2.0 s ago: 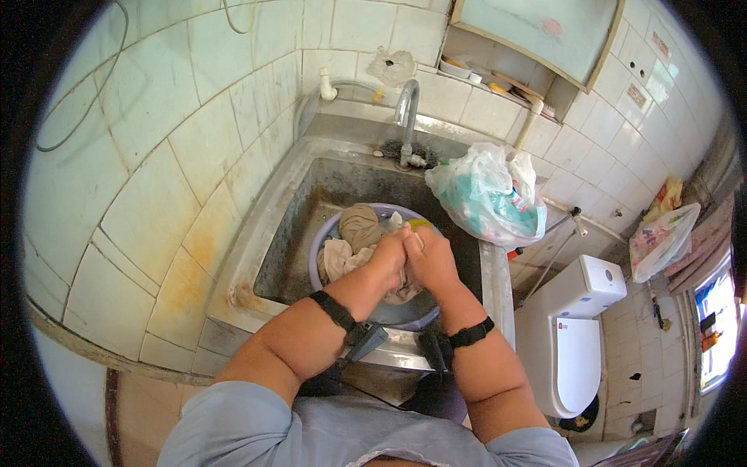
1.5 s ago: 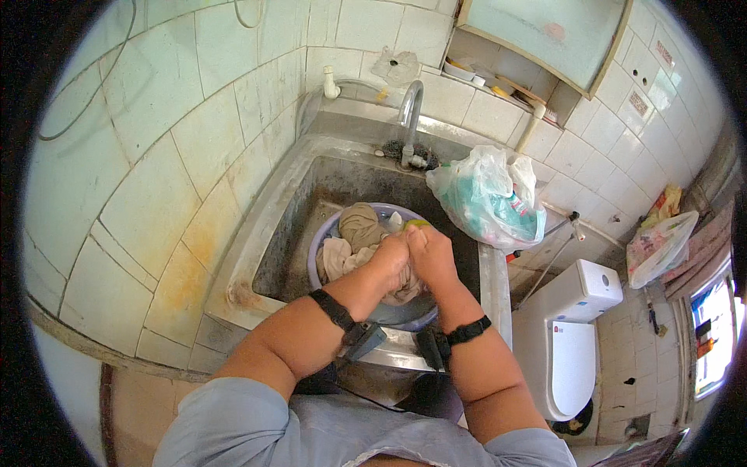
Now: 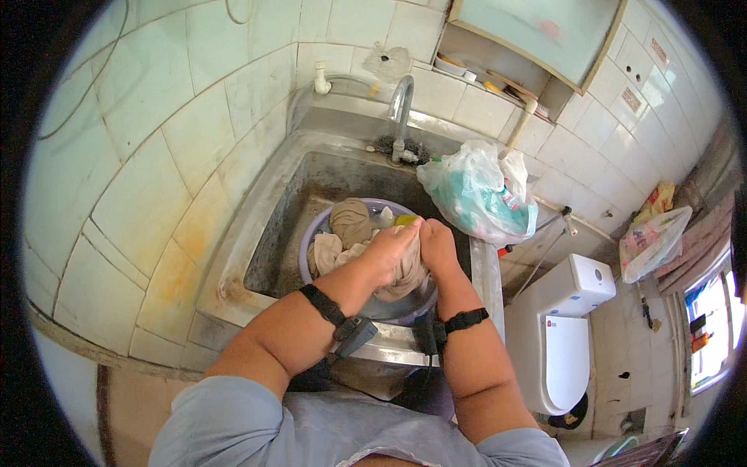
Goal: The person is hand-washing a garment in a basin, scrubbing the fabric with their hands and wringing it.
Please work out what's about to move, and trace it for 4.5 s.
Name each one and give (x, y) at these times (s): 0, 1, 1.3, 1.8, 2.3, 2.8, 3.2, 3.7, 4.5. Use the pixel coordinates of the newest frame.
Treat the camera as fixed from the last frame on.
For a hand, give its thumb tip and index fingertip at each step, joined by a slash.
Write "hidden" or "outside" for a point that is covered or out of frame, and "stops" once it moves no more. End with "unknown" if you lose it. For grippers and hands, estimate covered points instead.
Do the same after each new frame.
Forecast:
beige garment: (403, 271) (355, 262) (398, 264) (405, 254) (390, 252) (393, 248) (394, 249) (397, 244) (392, 250)
left hand: (411, 224)/(422, 232) (396, 217)/(405, 224) (405, 220)/(417, 228) (406, 212)/(416, 223) (391, 205)/(396, 211) (385, 219)/(387, 204) (390, 213)/(385, 205) (384, 208)/(380, 201) (376, 195)/(369, 204)
right hand: (421, 220)/(418, 229) (393, 228)/(399, 234) (410, 222)/(410, 232) (433, 211)/(427, 227) (411, 227)/(409, 241) (420, 229)/(427, 226) (414, 235)/(416, 227) (443, 218)/(440, 216) (438, 216)/(438, 213)

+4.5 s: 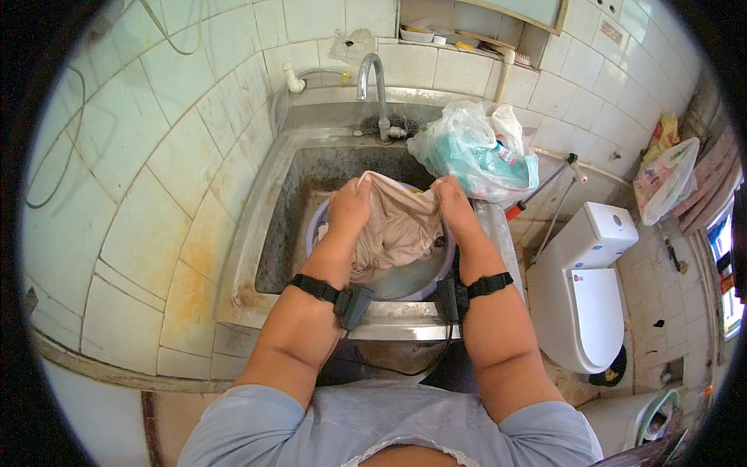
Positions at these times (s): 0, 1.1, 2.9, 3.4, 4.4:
beige garment: (394, 228) (371, 156) (383, 240) (397, 230) (362, 237)
left hand: (367, 177)/(363, 187) (323, 80)/(322, 101) (396, 223)/(397, 219) (377, 193)/(390, 194) (379, 197)/(405, 204)
right hand: (434, 185)/(434, 182) (430, 93)/(424, 83) (411, 215)/(412, 218) (406, 200)/(410, 193) (388, 206)/(398, 208)

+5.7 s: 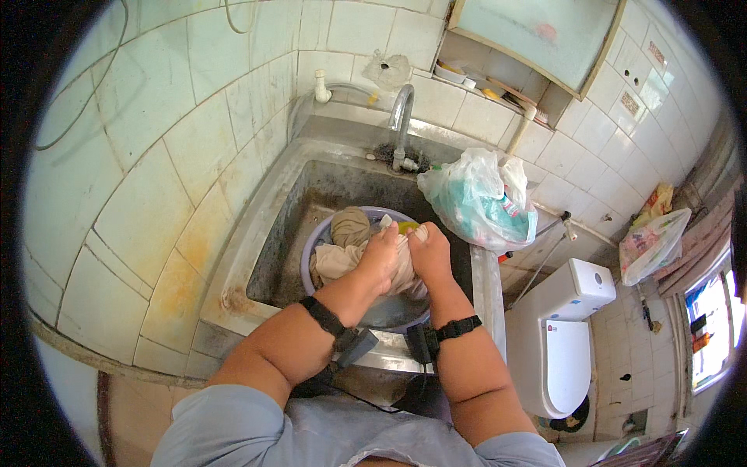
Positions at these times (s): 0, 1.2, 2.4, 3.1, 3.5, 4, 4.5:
beige garment: (362, 264) (397, 265) (402, 269) (396, 266) (399, 267) (399, 258) (389, 251)
left hand: (391, 223)/(408, 231) (391, 218)/(405, 229) (400, 224)/(416, 233) (391, 222)/(407, 232) (400, 224)/(416, 235) (397, 224)/(398, 223) (379, 208)/(379, 209)
right hand: (408, 232)/(416, 230) (404, 232)/(407, 238) (416, 228)/(421, 237) (405, 231)/(406, 234) (417, 226)/(418, 234) (431, 221)/(422, 219) (395, 236)/(396, 236)

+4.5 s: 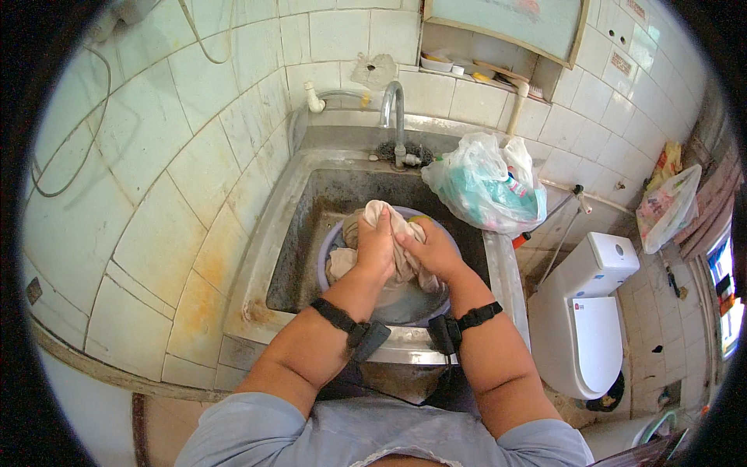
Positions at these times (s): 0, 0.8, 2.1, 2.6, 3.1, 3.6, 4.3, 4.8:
beige garment: (400, 248) (359, 264) (412, 258) (415, 251) (395, 256) (387, 255) (395, 255) (412, 250)
left hand: (384, 207)/(385, 208) (400, 218)/(421, 224) (408, 219)/(421, 226) (402, 223)/(397, 222) (414, 256)/(405, 256) (399, 302)/(393, 298) (391, 307)/(401, 294) (402, 224)/(394, 216)
right hand: (403, 232)/(406, 232) (401, 234)/(409, 234) (427, 216)/(436, 223) (447, 209)/(452, 215) (425, 266)/(435, 257) (427, 301)/(428, 296) (437, 299)/(425, 292) (454, 209)/(448, 206)

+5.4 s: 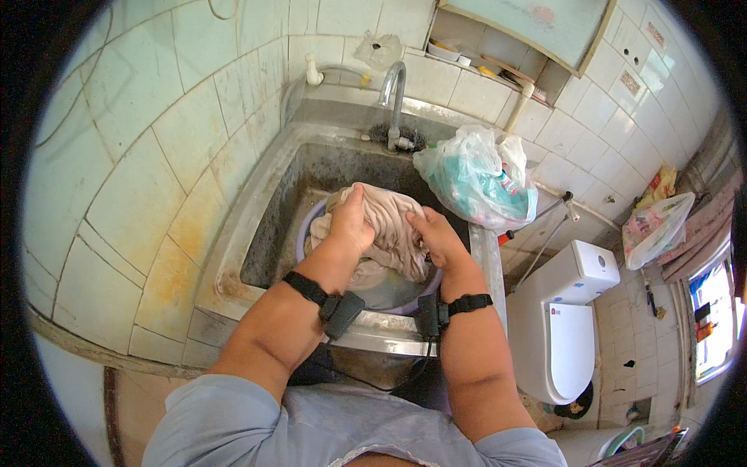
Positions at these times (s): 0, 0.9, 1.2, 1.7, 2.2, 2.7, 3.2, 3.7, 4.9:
beige garment: (388, 231) (360, 238) (349, 237) (348, 240) (391, 244) (394, 241) (358, 241) (349, 240) (392, 244)
left hand: (360, 184)/(373, 185) (395, 203)/(410, 209) (384, 203)/(403, 211) (387, 207)/(403, 213) (385, 195)/(399, 202) (408, 208)/(411, 210) (399, 209)/(413, 217) (386, 204)/(400, 212) (395, 205)/(407, 211)
right hand: (406, 215)/(402, 214) (402, 206)/(412, 208) (379, 214)/(394, 221) (380, 215)/(390, 221) (407, 201)/(407, 211) (416, 199)/(423, 214) (406, 200)/(411, 214) (388, 208)/(394, 217) (442, 241)/(457, 237)

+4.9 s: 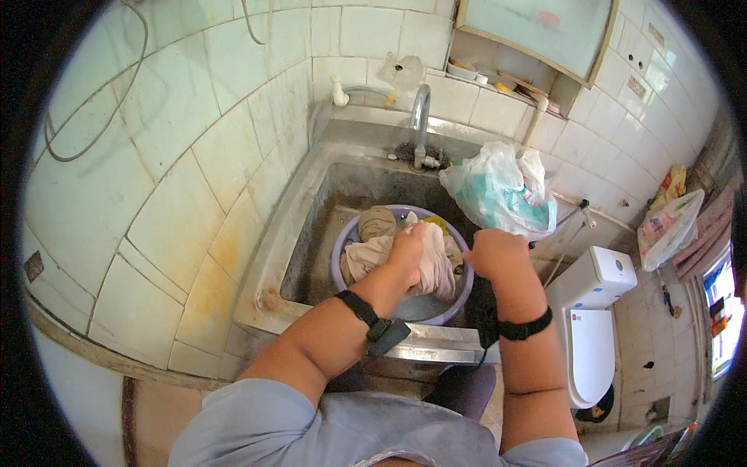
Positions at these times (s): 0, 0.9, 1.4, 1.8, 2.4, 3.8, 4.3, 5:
beige garment: (423, 259) (420, 258) (422, 260) (425, 259) (406, 260) (398, 257) (380, 260) (401, 262)
left hand: (425, 222)/(436, 227) (420, 223)/(431, 230) (439, 230)/(440, 238) (417, 215)/(415, 223) (427, 272)/(423, 269) (410, 217)/(422, 224) (416, 223)/(433, 232) (427, 225)/(441, 233)
right hand: (471, 254)/(485, 250) (523, 313)/(539, 326) (467, 239)/(467, 223) (452, 247)/(450, 230) (445, 309)/(444, 302) (417, 238)/(422, 238) (417, 239)/(423, 242) (431, 230)/(431, 235)

